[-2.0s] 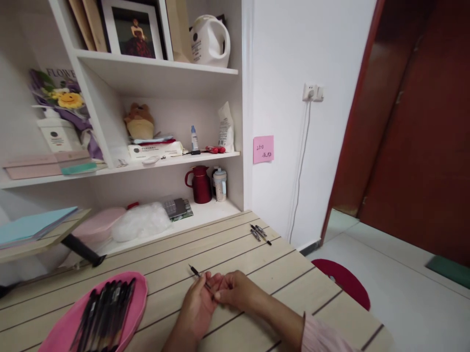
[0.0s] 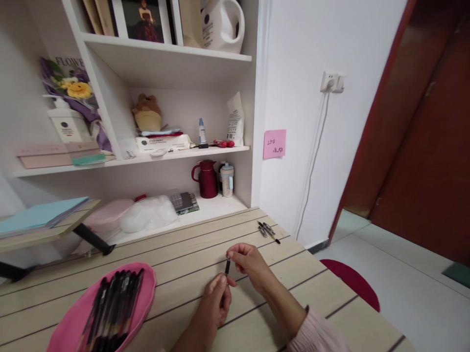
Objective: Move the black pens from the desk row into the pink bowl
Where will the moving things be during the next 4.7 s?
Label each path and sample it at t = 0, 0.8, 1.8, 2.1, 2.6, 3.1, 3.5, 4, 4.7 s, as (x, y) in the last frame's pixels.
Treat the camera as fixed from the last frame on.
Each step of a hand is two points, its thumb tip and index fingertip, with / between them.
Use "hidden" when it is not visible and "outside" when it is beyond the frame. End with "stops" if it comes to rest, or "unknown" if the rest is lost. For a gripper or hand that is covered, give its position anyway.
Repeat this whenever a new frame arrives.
right hand: (228, 253)/(229, 256) (227, 258)/(232, 262) (229, 260)/(231, 262) (228, 262)/(232, 263) (228, 262)/(229, 262) (229, 262)/(231, 263) (228, 262)/(235, 263) (227, 260)/(231, 265) (228, 263)/(230, 267)

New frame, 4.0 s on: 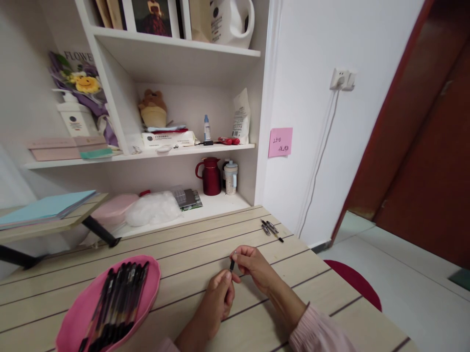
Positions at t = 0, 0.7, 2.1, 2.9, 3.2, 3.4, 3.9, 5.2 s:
clear and black pen cap: (265, 229) (265, 229) (244, 236) (232, 242) (230, 247) (228, 251) stops
right hand: (231, 255)/(235, 261) (232, 258)/(234, 262) (242, 240)/(241, 242) (230, 242)/(231, 247) (226, 248)/(233, 254) (224, 252)/(232, 257) (223, 255)/(225, 255) (223, 254)/(226, 263)

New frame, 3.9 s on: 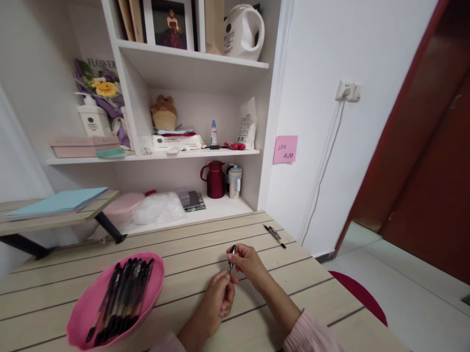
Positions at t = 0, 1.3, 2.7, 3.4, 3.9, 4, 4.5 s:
black pen: (231, 270) (228, 270) (112, 287) hidden hidden hidden hidden
black pen: (275, 237) (275, 237) (275, 237) (276, 234) (228, 266) (229, 270) (227, 265)
left hand: (232, 275)/(236, 282) (230, 274)/(232, 281) (114, 289)/(114, 293) (198, 276)/(200, 275) (230, 264)/(231, 267) (228, 266)/(228, 270) (226, 265)/(228, 277)
right hand: (227, 255)/(229, 256) (227, 255)/(229, 263) (226, 267)/(231, 279) (281, 241)/(284, 240) (234, 277)/(239, 284) (245, 268)/(249, 274) (281, 237)/(281, 238)

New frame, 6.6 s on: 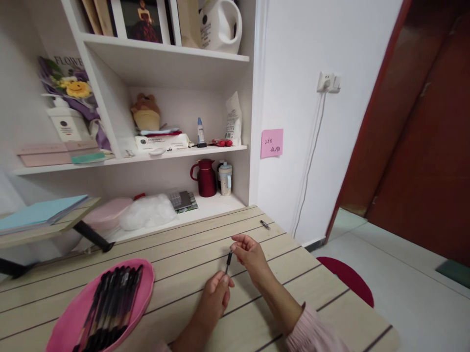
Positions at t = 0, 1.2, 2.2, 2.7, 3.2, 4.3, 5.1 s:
right hand: (231, 247)/(233, 240) (228, 252)/(230, 254) (231, 253)/(229, 251) (231, 255)/(232, 256) (232, 255)/(232, 255) (232, 254)/(231, 253) (231, 254)/(232, 257)

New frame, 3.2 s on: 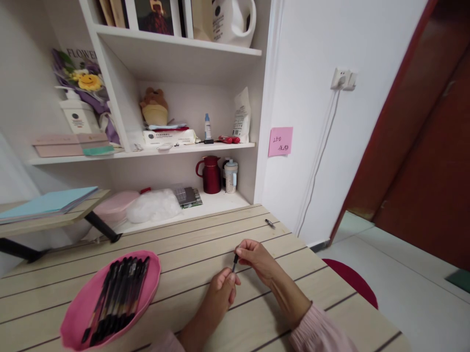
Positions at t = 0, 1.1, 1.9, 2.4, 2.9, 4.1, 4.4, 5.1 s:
black pen: (234, 267) (233, 267) (234, 267) (230, 261) (229, 263) (230, 265) (229, 266) (225, 277)
clear and black pen cap: (269, 224) (269, 224) (269, 224) (257, 225) (245, 226) (231, 247) (231, 248) (227, 265)
left hand: (236, 273)/(237, 284) (236, 272)/(237, 284) (237, 272)/(237, 283) (232, 269)/(234, 282) (231, 268)/(233, 281) (232, 270)/(235, 282) (233, 270)/(234, 283) (222, 285)/(221, 295)
right hand: (238, 251)/(238, 251) (238, 250)/(237, 249) (237, 250)/(238, 253) (265, 221)/(270, 222) (244, 229)/(246, 231) (230, 246)/(233, 249) (229, 249)/(232, 253) (229, 260)/(231, 272)

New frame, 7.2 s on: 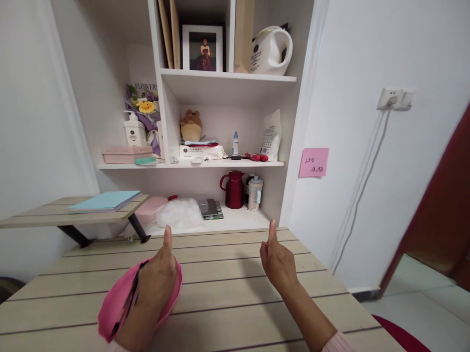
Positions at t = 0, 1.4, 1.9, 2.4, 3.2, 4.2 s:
pink bowl: (136, 298) hidden (145, 296) (151, 287) (164, 271) (164, 271)
right hand: (266, 244)/(270, 224) (247, 316)/(249, 327) (236, 335)/(237, 345) (237, 333)/(235, 340) (236, 344)/(236, 350) (221, 328)/(236, 346)

